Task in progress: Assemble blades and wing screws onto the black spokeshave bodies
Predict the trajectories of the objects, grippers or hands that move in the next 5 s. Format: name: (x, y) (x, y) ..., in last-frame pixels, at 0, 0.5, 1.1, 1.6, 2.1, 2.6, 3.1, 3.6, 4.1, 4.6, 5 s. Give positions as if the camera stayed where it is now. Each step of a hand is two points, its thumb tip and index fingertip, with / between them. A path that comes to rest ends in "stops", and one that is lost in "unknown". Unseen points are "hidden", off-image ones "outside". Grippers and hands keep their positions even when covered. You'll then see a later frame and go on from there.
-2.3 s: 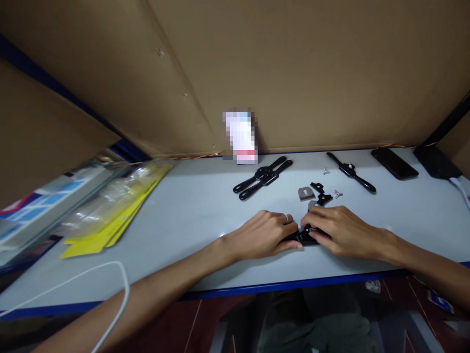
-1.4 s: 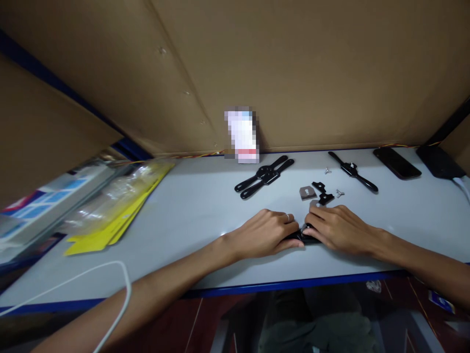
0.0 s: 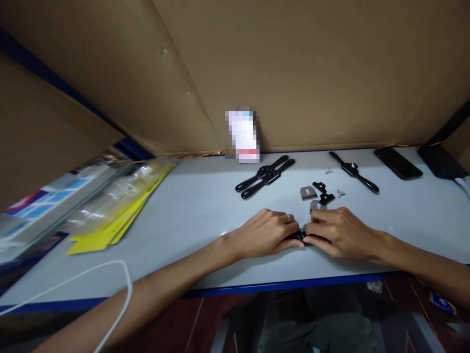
black spokeshave body: (310, 237) (310, 238) (312, 239) (313, 239) (312, 235) (312, 236) (313, 236) (313, 236) (311, 226) (279, 185) (282, 187)
slotted steel blade: hidden hidden hidden (308, 229) (336, 178) (333, 184) stops
black cap iron: hidden (314, 233) (311, 224) (312, 219) (346, 176) (344, 175) (343, 182) stops
silver wing screw: hidden (313, 232) (320, 226) hidden hidden hidden hidden hidden (353, 187) stops
left hand: (306, 246)/(288, 239) (305, 247)/(289, 238) (306, 246)/(287, 238) (305, 247)/(288, 237) (304, 247)/(286, 238) (303, 246)/(284, 238) (304, 246)/(285, 238) (303, 245)/(284, 238) (293, 211)/(274, 225) (267, 186)/(263, 196) (269, 195)/(263, 196)
right hand: (309, 234)/(312, 238) (310, 237)/(311, 241) (308, 231)/(309, 221) (307, 223)/(315, 227) (335, 169)/(343, 179) (337, 173)/(341, 180) (344, 177)/(341, 175) (364, 159)/(366, 168) (359, 173)/(364, 176) (355, 179)/(363, 180) (356, 180)/(364, 185)

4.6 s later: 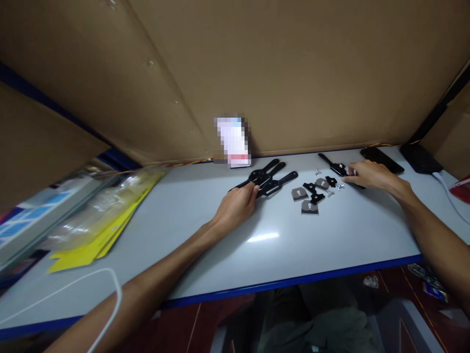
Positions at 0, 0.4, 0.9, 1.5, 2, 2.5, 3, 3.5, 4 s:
black spokeshave body: (270, 187) (274, 189) (266, 184) (264, 181) stops
black spokeshave body: (339, 170) (342, 168) (319, 173) (294, 235) (297, 224) (300, 223) (297, 226) (296, 227) (302, 232)
black cap iron: hidden hidden hidden (294, 232) (298, 220) (300, 220) (296, 222) (294, 225) (297, 227)
silver wing screw: (341, 166) (343, 165) (321, 168) (294, 229) (297, 217) (301, 217) (298, 220) (300, 223) (301, 227)
slotted steel blade: (310, 208) (310, 208) (310, 208) (310, 208) (306, 194) stops
left hand: (258, 189)/(255, 200) (260, 198)/(255, 200) (257, 193)/(252, 194) (253, 189)/(248, 189) (263, 192)/(261, 189) (289, 233)/(282, 220) (295, 237)/(279, 231) (294, 238)/(277, 234) (293, 240)/(277, 234)
right hand: (343, 178)/(351, 179) (345, 179)/(352, 183) (328, 185)/(341, 191) (314, 242)/(320, 243) (314, 228)/(318, 226) (315, 226)/(318, 221) (304, 221)/(301, 220) (303, 221)/(296, 222) (310, 214)/(297, 221)

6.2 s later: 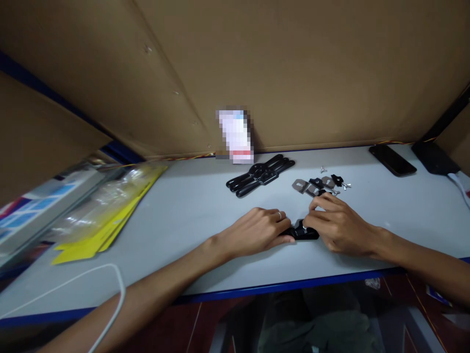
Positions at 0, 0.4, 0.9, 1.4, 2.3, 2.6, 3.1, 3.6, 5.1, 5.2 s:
right hand: (319, 220)/(309, 231) (319, 224)/(310, 236) (315, 232)/(309, 243) (316, 228)/(307, 239) (313, 227)/(306, 233) (304, 229)/(306, 230) (305, 224)/(307, 229) (303, 226)/(302, 227) (302, 229)/(302, 232) (301, 230)/(303, 233)

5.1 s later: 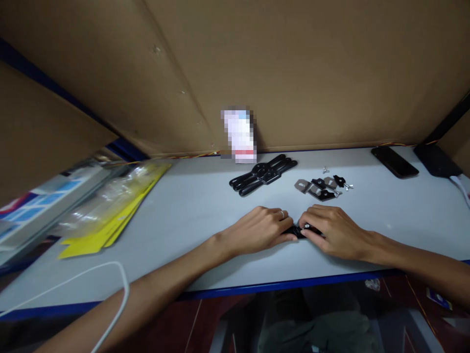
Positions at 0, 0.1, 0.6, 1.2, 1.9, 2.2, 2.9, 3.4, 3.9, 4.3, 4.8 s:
slotted steel blade: hidden hidden (302, 223) (303, 226) (306, 225) (308, 220) (346, 168) (340, 171) stops
black cap iron: (307, 228) (308, 229) (310, 218) (309, 218) (309, 216) (309, 211) (352, 163) (352, 164) (352, 165) (355, 171) (354, 171)
silver wing screw: (306, 226) hidden hidden hidden (313, 217) (315, 210) hidden hidden hidden hidden hidden
right hand: (304, 229)/(304, 232) (303, 230)/(305, 233) (304, 223)/(305, 217) (304, 224)/(311, 222) (305, 220)/(311, 220) (307, 212)/(312, 214) (348, 161)/(352, 166) (340, 166)/(345, 166) (352, 160)/(354, 167) (355, 163)/(358, 166) (349, 164)/(357, 168)

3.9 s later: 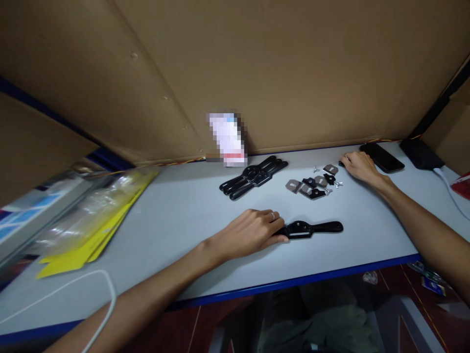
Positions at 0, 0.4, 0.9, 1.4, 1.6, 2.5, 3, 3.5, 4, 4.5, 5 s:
black spokeshave body: (298, 229) (298, 230) (298, 229) (298, 229) (299, 229) (299, 230) (299, 230) (298, 230) (296, 225) (267, 183) (268, 181)
black cap iron: (342, 163) (345, 168) (344, 168) (343, 169) (343, 169) (343, 169) (343, 169) (338, 178) stops
left hand: (289, 239)/(273, 235) (289, 239)/(272, 235) (289, 239)/(273, 235) (290, 239)/(273, 235) (290, 239)/(273, 235) (289, 239)/(272, 235) (289, 239)/(272, 235) (289, 239)/(272, 234) (288, 233)/(270, 232) (260, 192)/(247, 198) (261, 190)/(251, 192)

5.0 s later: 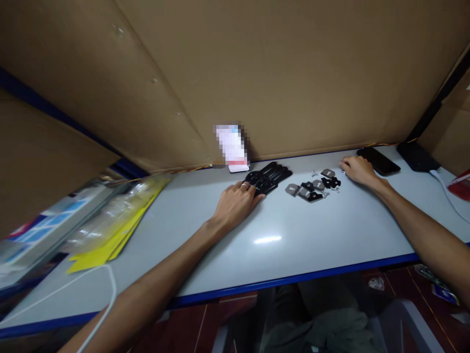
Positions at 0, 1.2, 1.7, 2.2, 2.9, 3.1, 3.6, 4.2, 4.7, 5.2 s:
black spokeshave body: (254, 176) (254, 176) (251, 175) (249, 175) (295, 215) (297, 221) (298, 225) (297, 226) (305, 229) (315, 216)
left hand: (262, 194)/(253, 196) (242, 183)/(240, 181) unknown
right hand: (341, 164)/(342, 169) (342, 167)/(343, 167) (344, 168)/(344, 167) (343, 168)/(344, 167) (343, 167)/(343, 167) (343, 167)/(343, 167) (344, 167)/(344, 167) (346, 149)/(352, 160) (343, 156)/(349, 164) (333, 169)/(335, 162)

